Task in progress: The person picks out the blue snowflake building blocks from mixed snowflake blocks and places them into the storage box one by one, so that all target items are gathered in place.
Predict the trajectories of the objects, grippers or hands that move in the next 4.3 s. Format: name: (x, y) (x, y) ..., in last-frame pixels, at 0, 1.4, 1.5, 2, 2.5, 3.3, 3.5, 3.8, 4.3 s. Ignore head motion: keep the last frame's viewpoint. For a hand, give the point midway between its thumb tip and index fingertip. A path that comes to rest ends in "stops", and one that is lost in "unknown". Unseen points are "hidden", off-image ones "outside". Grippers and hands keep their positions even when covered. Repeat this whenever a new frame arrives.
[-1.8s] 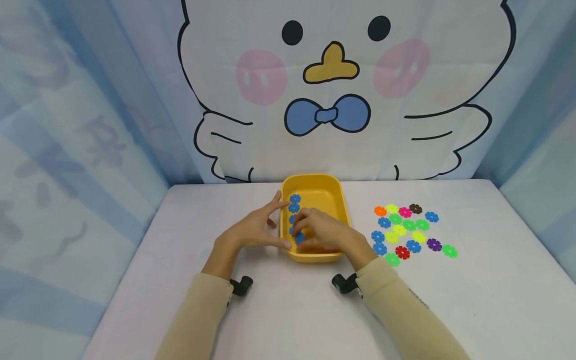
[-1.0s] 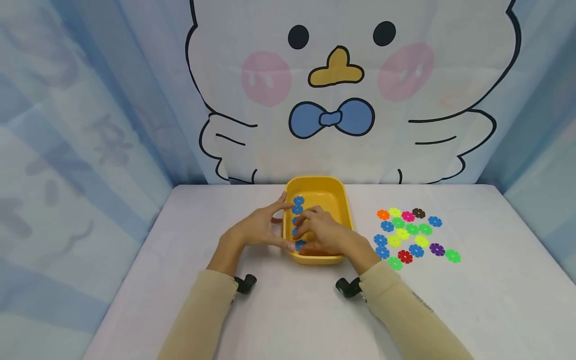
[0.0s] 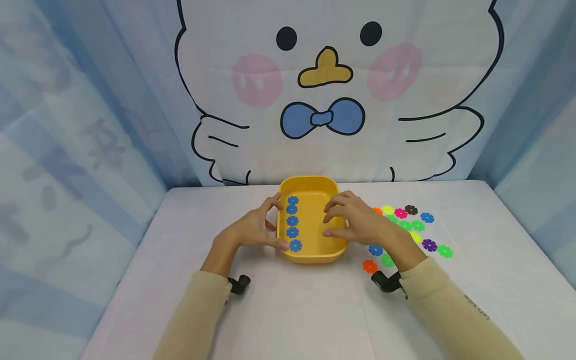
right hand: (326, 231) (386, 209) (390, 208) (404, 212) (416, 214) (427, 219) (429, 220) (427, 221) (427, 225)

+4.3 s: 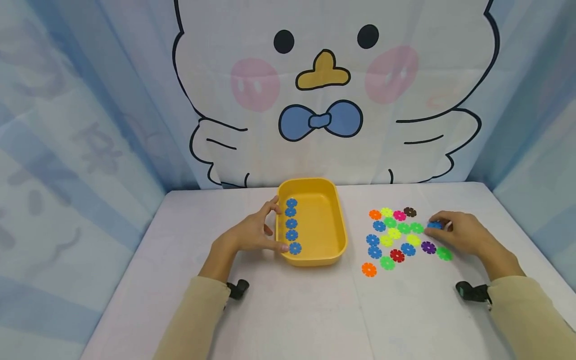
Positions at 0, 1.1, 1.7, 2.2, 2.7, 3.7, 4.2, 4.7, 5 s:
blue snowflake block: (435, 225) (392, 206) (366, 199) (347, 198) (332, 199) (310, 198) (311, 189) (303, 192) (301, 196)
right hand: (427, 227) (387, 209) (360, 203) (342, 201) (326, 201) (306, 200) (307, 194) (299, 195) (297, 198)

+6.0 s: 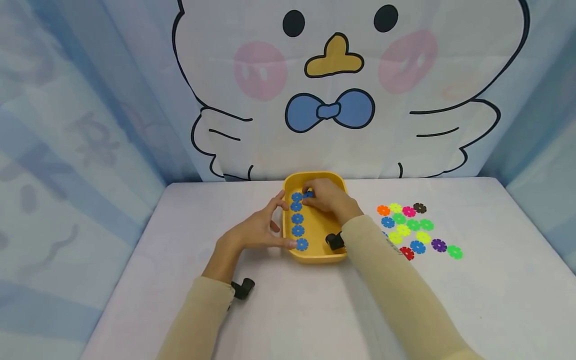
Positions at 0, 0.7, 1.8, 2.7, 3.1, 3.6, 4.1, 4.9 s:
right hand: (303, 199) (304, 194) (342, 186) (382, 212) (397, 224) (411, 239) (416, 248) (417, 247)

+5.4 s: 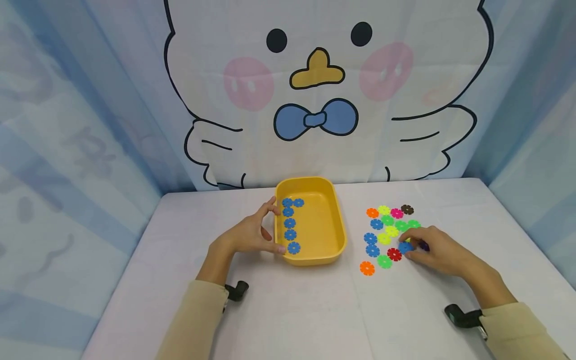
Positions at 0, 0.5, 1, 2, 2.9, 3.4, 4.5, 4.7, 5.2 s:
blue snowflake block: (406, 247) (407, 250) (408, 253) (387, 222) (355, 198) (335, 192) (299, 190) (297, 192) (294, 200)
right hand: (401, 250) (402, 253) (403, 255) (383, 225) (351, 202) (333, 197) (297, 193) (295, 196) (290, 203)

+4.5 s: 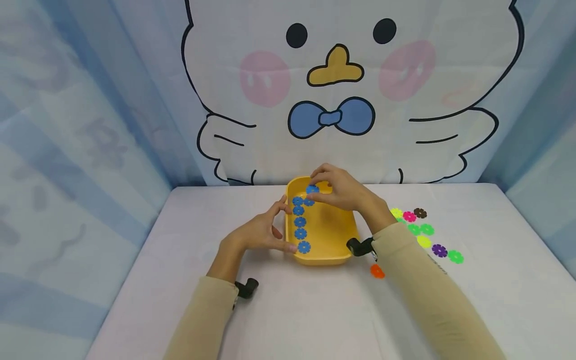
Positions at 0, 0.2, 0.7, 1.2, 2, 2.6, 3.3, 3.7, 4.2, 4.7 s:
blue snowflake block: (312, 190) (310, 192) (306, 200) (306, 207) (309, 209) (309, 209) stops
right hand: (309, 192) (307, 196) (302, 202) (303, 209) (306, 211) (308, 210) (313, 204) (318, 206) (347, 210) (371, 209)

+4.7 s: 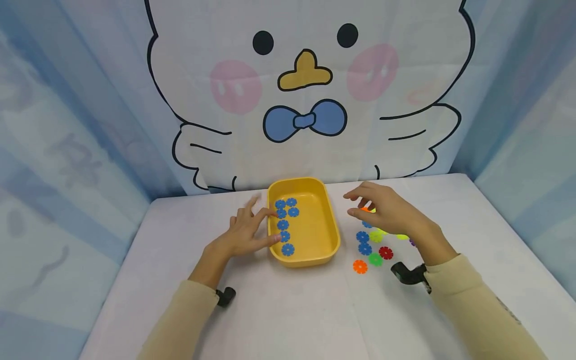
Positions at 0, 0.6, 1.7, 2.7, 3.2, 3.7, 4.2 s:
right hand: (347, 207) (369, 212) (387, 222) (362, 246) stops

